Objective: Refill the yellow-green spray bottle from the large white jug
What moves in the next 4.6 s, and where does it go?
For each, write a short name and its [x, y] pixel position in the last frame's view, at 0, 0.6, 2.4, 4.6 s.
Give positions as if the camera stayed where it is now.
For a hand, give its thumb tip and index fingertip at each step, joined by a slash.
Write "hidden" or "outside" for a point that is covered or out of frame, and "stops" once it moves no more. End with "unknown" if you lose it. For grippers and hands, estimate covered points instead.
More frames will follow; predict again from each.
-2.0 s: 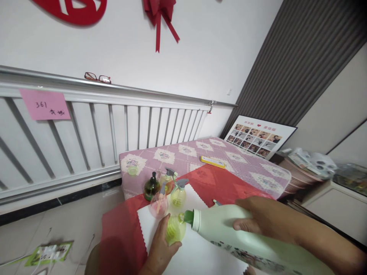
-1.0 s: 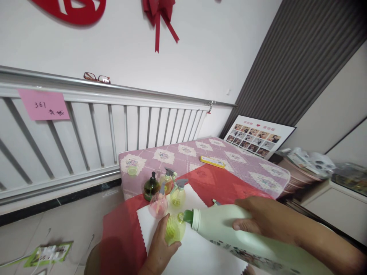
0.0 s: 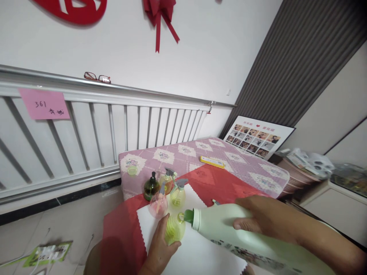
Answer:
grey and pale green spray head: [216, 202] [216, 202] [216, 202] [222, 210]
large white jug with green spout: [245, 235] [247, 235] hidden [208, 208]

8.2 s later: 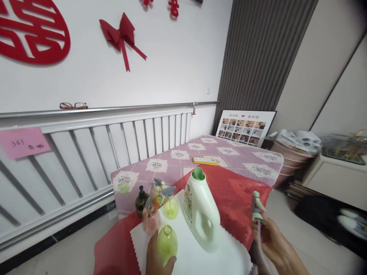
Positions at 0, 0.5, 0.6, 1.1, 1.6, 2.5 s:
yellow-green ribbed spray bottle: [167, 244] [168, 252] [168, 252] [169, 252] [168, 257] [168, 256]
grey and pale green spray head: [256, 208] [196, 194] [191, 194] [173, 211] [166, 234] [164, 235]
left hand: [167, 257]/[155, 232] [168, 269]/[158, 239] [168, 270]/[158, 239] [168, 269]/[159, 238] [168, 267]/[160, 240] [170, 266]/[160, 242]
right hand: [255, 211]/[253, 214] [196, 201]/[197, 198] [190, 200]/[194, 198] [170, 220]/[174, 217] [164, 239]/[167, 235] [163, 246]/[159, 238]

